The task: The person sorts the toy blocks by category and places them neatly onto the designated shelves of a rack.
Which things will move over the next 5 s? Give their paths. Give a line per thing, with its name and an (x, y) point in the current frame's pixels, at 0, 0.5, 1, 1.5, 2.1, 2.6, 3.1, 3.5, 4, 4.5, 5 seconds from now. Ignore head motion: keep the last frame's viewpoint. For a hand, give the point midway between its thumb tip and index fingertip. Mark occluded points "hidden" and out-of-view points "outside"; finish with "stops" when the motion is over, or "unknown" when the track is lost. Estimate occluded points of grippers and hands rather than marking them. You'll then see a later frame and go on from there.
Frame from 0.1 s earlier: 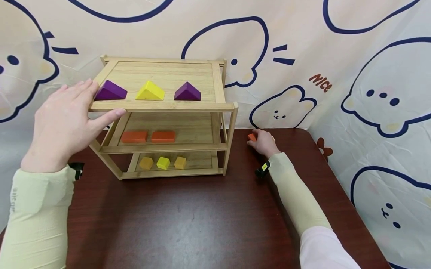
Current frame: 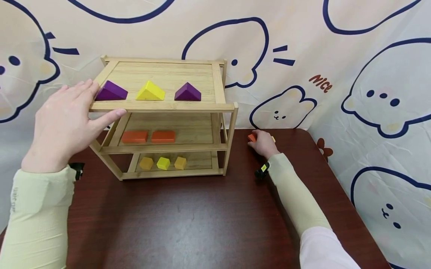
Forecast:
orange rectangular block: (253, 138) (252, 139) (253, 138) (254, 139) (255, 137) (255, 136) (256, 134) (257, 133) (258, 132) (259, 129) (260, 126)
right hand: (247, 137) (249, 137) (250, 137) (250, 137) (250, 135) (250, 134) (251, 133) (252, 133) (253, 131) (253, 128) (253, 125)

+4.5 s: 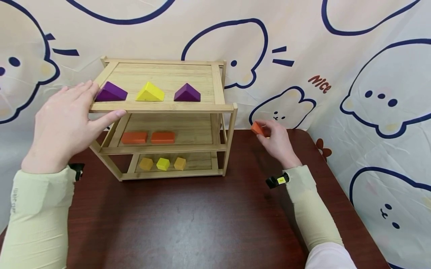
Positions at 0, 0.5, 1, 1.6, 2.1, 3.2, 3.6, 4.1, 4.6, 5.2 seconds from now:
orange rectangular block: (258, 129) (259, 126) (260, 124) (260, 122) (261, 122) (253, 132) (244, 138) (235, 145) (229, 149) (223, 150)
right hand: (252, 128) (253, 126) (253, 123) (253, 121) (254, 121) (247, 131) (238, 138) (228, 146) (222, 151) (215, 152)

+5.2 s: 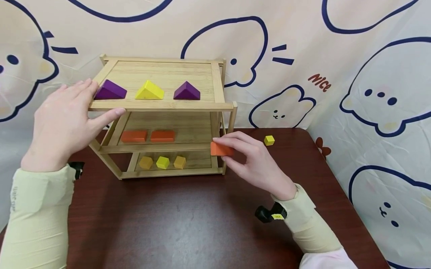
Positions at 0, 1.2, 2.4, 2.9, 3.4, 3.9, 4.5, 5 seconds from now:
orange rectangular block: (222, 149) (198, 140) (189, 135) (188, 134) (188, 136) stops
right hand: (214, 151) (188, 141) (181, 133) (181, 132) (182, 134) (181, 134) (178, 141) (178, 150)

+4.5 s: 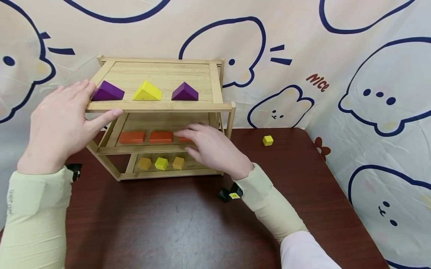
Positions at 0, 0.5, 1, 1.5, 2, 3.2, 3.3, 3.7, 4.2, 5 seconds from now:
right hand: (176, 142) (177, 151) (183, 164) (192, 164) (205, 157) (240, 131) (242, 130) (250, 125) (259, 124) (265, 125)

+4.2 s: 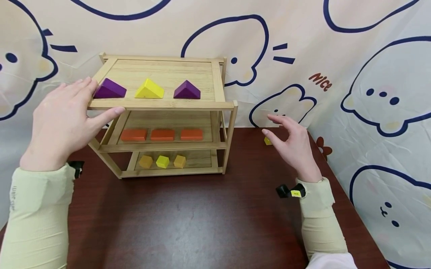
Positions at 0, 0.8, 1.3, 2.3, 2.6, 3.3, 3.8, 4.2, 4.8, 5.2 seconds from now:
right hand: (261, 123) (267, 124) (267, 127) (265, 137) stops

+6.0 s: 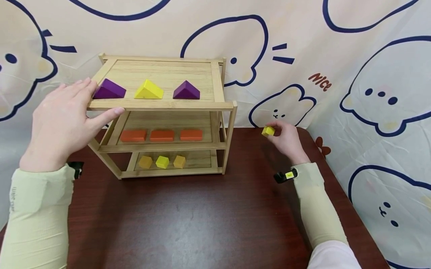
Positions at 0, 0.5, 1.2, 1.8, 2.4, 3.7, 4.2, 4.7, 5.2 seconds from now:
yellow cube: (268, 132) (268, 125) (268, 120) (266, 121) (253, 131) (220, 163) (210, 175) (206, 179) (203, 175)
right hand: (262, 131) (263, 125) (263, 120) (259, 121) (249, 133) (214, 167) (204, 177) (199, 181) (196, 175)

